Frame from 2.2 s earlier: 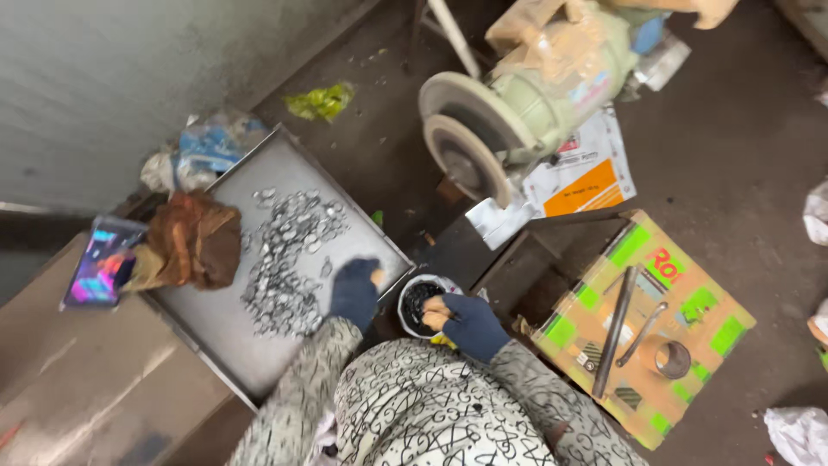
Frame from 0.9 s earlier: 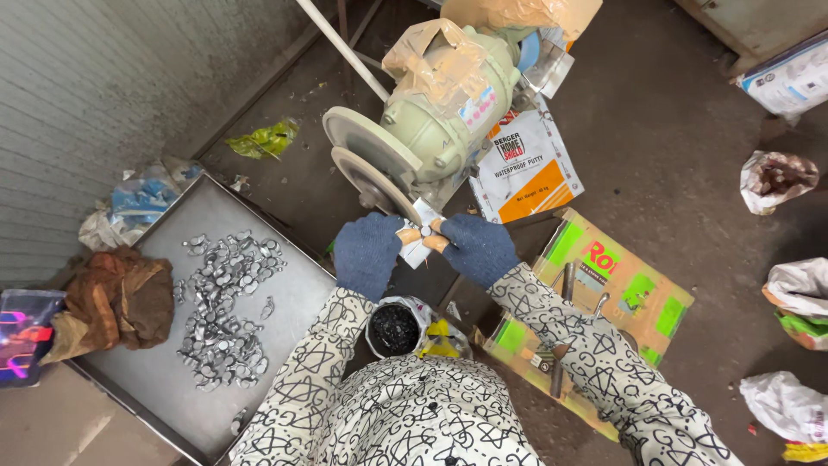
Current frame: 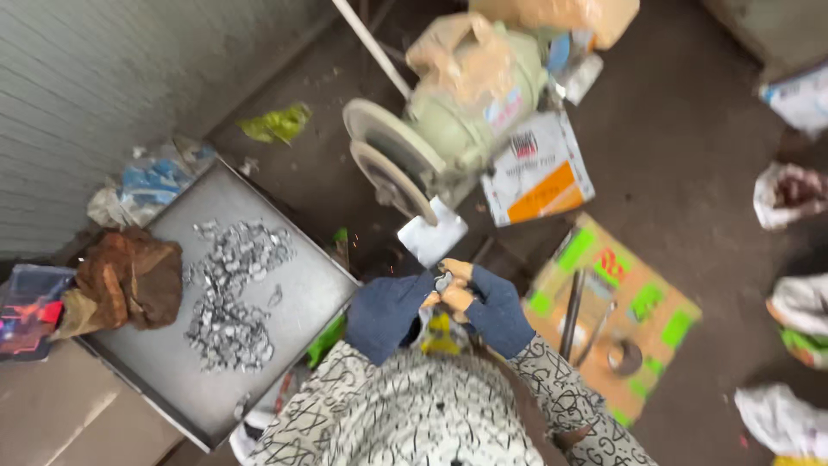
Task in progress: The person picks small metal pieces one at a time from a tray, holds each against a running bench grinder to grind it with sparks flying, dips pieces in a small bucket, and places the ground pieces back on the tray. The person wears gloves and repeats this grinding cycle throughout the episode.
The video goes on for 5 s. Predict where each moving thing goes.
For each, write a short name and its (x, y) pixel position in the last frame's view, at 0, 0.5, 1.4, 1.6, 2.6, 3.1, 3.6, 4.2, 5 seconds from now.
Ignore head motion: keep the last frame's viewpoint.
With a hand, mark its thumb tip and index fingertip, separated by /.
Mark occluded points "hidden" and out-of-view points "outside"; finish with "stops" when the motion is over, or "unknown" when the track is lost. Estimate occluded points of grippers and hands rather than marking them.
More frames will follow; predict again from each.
small metal piece: (442, 281) (436, 358) (426, 264) (443, 228) (439, 328) (416, 370) hidden hidden hidden
small metal piece: hidden hidden hidden hidden hidden hidden (413, 299) (440, 228) (452, 307)
left hand: (419, 301)/(429, 279) (418, 369)/(415, 343) (412, 264)/(412, 246) (425, 238)/(423, 217) (385, 291)/(375, 266) (311, 278)/(309, 261) (397, 294)/(395, 286) (416, 233)/(410, 223) (425, 306)/(422, 283)
right hand: (450, 290)/(446, 263) (449, 368)/(449, 337) (421, 280)/(431, 261) (443, 242)/(454, 227) (469, 289)/(434, 291) (498, 346)/(426, 308) (412, 319)/(419, 286) (440, 241)/(451, 229) (464, 281)/(448, 287)

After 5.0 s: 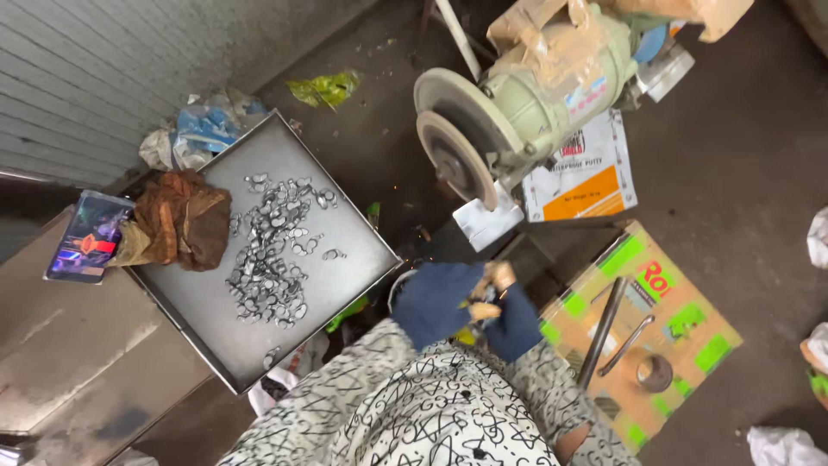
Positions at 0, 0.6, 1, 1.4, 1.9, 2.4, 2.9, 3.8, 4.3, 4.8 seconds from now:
small metal piece: hidden (441, 244) (492, 212) (489, 216) (485, 313) hidden hidden hidden hidden hidden
small metal piece: hidden hidden hidden hidden hidden (418, 271) (492, 210) (492, 217) hidden hidden
left hand: (462, 287)/(463, 264) (438, 255)/(434, 242) (463, 223)/(463, 207) (466, 229)/(474, 205) (453, 284)/(450, 259) (406, 250)/(406, 238) (470, 222)/(467, 200) (475, 240)/(477, 231) (340, 221)/(341, 212) (446, 269)/(458, 247)
right hand: (505, 269)/(487, 273) (439, 274)/(449, 256) (493, 227)/(504, 214) (495, 224)/(495, 208) (499, 276)/(482, 273) (423, 291)/(425, 264) (489, 227)/(501, 209) (508, 229)/(508, 215) (449, 304)/(451, 298) (458, 274)/(465, 251)

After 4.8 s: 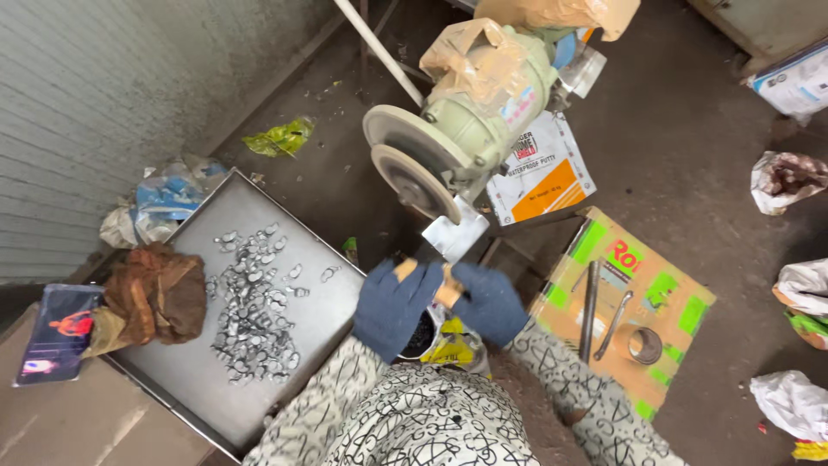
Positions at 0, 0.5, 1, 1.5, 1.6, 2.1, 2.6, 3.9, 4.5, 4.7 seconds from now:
small metal piece: (444, 269) (456, 228) hidden hidden hidden hidden hidden hidden hidden hidden
small metal piece: hidden hidden hidden (379, 288) (397, 279) (455, 228) (452, 228) hidden hidden hidden
left hand: (422, 291)/(429, 267) (437, 237)/(429, 225) (445, 269)/(447, 256) (366, 277)/(361, 260) (396, 279)/(388, 266) (434, 244)/(429, 223) (427, 237)/(426, 225) (437, 262)/(438, 235) (305, 290)/(293, 272) (342, 288)/(347, 267)
right hand: (435, 293)/(437, 270) (458, 242)/(467, 228) (471, 244)/(471, 227) (401, 326)/(407, 302) (404, 316)/(408, 287) (460, 243)/(467, 227) (457, 242)/(463, 227) (439, 275)/(438, 266) (460, 302)/(451, 305) (423, 318)/(416, 316)

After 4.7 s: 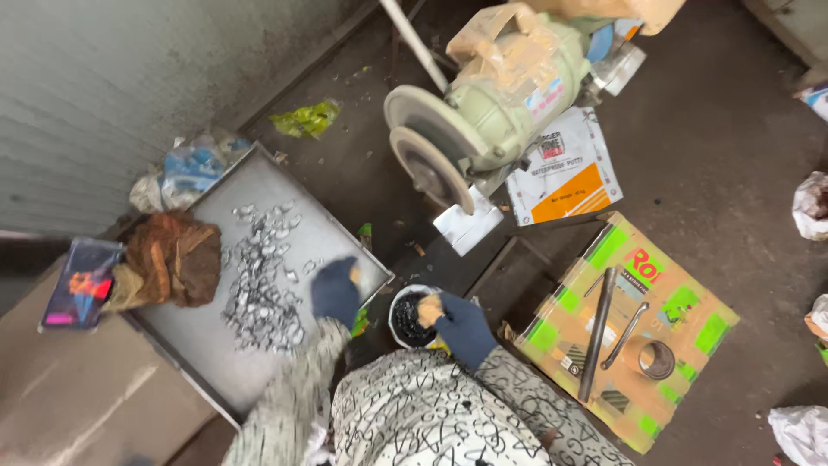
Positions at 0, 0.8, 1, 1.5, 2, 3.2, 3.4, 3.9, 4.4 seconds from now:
small metal piece: hidden (471, 221) (470, 221) (472, 342) hidden hidden hidden hidden hidden
left hand: (355, 270)/(361, 250) (448, 230)/(447, 216) (454, 240)/(453, 220) (358, 259)/(349, 239) (444, 248)/(438, 237) (330, 288)/(336, 259) (319, 275)/(330, 260) (452, 230)/(452, 211) (457, 235)/(458, 219)
right hand: (432, 308)/(426, 306) (472, 233)/(482, 221) (479, 229)/(478, 213) (457, 308)/(451, 308) (445, 273)/(456, 264) (446, 306)/(443, 304) (416, 309)/(422, 297) (478, 233)/(490, 220) (479, 229)/(478, 214)

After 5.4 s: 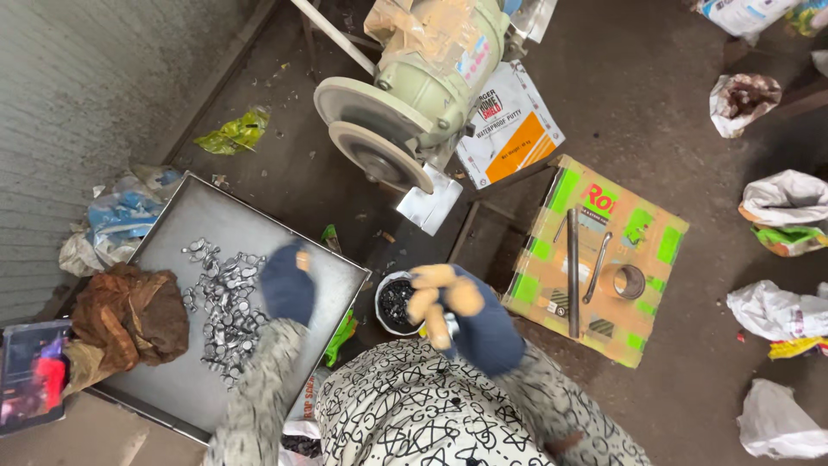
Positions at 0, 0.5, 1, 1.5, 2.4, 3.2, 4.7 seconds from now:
small metal piece: hidden (426, 202) (425, 201) (463, 318) hidden hidden hidden
left hand: (308, 252)/(308, 234) (410, 219)/(404, 199) (409, 218)/(407, 206) (371, 260)/(352, 242) (410, 223)/(410, 205) (414, 221)/(412, 200) (411, 208)/(402, 202)
right hand: (449, 289)/(414, 279) (432, 219)/(436, 202) (437, 208)/(431, 191) (451, 275)/(436, 282) (431, 219)/(433, 201) (439, 205)/(431, 191) (429, 211)/(436, 196)

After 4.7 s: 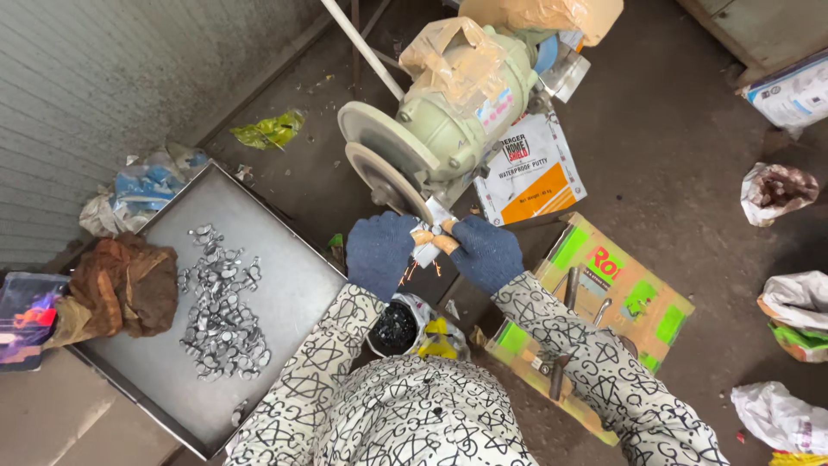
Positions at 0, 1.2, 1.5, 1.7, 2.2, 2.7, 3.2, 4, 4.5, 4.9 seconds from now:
small metal piece: hidden hidden (408, 255) (431, 234) (433, 230) hidden hidden hidden hidden hidden
left hand: (420, 237)/(412, 230) (311, 270)/(305, 262) (401, 272)/(402, 262) (415, 253)/(413, 235) (411, 236)/(408, 225) (433, 260)/(428, 249) (302, 293)/(305, 271) (406, 252)/(408, 226) (415, 246)/(415, 232) (433, 295)/(418, 273)
right hand: (437, 244)/(446, 230) (375, 330)/(383, 307) (406, 281)/(417, 269) (436, 249)/(442, 235) (435, 244)/(444, 229) (462, 239)/(461, 226) (377, 318)/(379, 306) (433, 248)/(440, 228) (441, 242)/(442, 227) (464, 263)/(453, 266)

